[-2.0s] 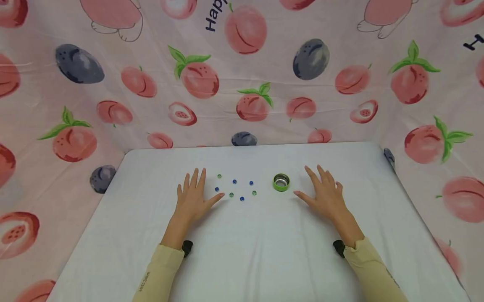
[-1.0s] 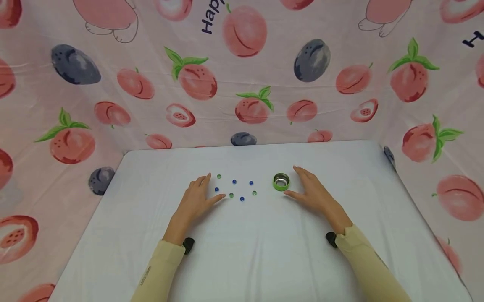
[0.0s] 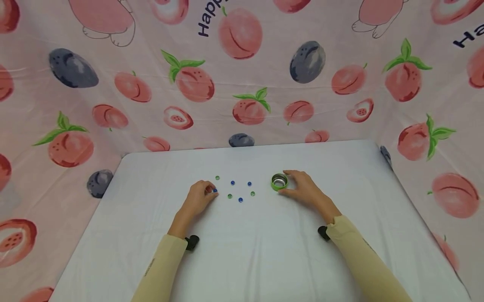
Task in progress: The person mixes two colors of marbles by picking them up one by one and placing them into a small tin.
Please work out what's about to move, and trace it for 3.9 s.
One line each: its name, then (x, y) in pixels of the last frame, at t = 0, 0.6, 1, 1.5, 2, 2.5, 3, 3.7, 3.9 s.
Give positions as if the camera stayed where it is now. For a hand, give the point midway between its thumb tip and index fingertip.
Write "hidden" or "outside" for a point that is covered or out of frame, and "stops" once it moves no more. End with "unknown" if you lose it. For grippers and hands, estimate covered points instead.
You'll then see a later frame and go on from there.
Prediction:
blue marble: (216, 190) (216, 190) (221, 185) (234, 182) (247, 179) (258, 179) (267, 178) (273, 179) (273, 179)
left hand: (208, 191) (208, 191) (214, 186) (227, 182) (239, 181) (251, 179) (259, 178) (265, 180) (266, 180)

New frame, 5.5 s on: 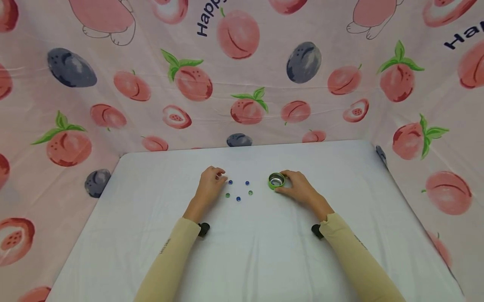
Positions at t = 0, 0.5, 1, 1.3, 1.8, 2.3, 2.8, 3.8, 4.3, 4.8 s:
green marble: (216, 177) (216, 177) (215, 177) (216, 177) (217, 176) (223, 175) (231, 173) (250, 174) (258, 175) (267, 176)
left hand: (218, 175) (209, 175) (208, 177) (208, 177) (209, 177) (215, 175) (223, 174) (242, 175) (250, 176) (258, 177)

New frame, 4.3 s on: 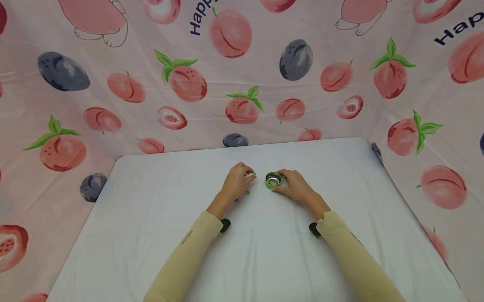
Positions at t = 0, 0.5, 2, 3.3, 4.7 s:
left hand: (246, 176) (255, 176) (255, 175) (228, 171) (220, 182)

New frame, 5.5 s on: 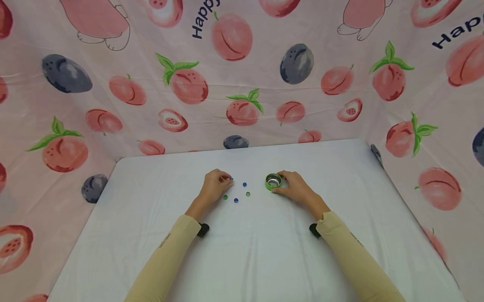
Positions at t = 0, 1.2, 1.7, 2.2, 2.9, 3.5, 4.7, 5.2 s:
blue marble: (231, 179) (254, 175) (262, 176) (266, 178) (268, 179) hidden hidden hidden
left hand: (224, 179) (247, 175) (255, 177) (259, 179) (260, 181) (254, 176) (238, 182) (237, 184)

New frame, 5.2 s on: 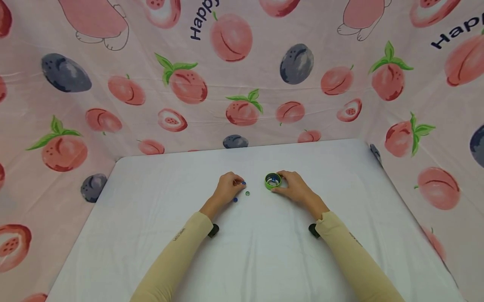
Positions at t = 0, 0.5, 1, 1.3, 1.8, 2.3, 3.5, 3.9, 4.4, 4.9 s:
blue marble: (244, 183) (245, 182) (252, 178) (256, 176) (264, 176) (267, 178) hidden hidden hidden hidden
left hand: (237, 184) (238, 182) (243, 179) (248, 178) (256, 177) (259, 178) (245, 175) (231, 178) (221, 187) (217, 194)

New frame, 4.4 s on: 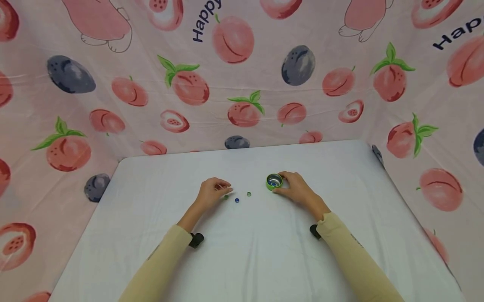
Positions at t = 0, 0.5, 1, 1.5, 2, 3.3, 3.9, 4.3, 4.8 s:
green marble: (226, 197) (226, 197) (226, 197) (228, 192) (237, 184) (266, 178) (269, 180) hidden hidden
left hand: (223, 188) (218, 195) (218, 196) (220, 192) (229, 184) (258, 178) (261, 180) (256, 178) (242, 182)

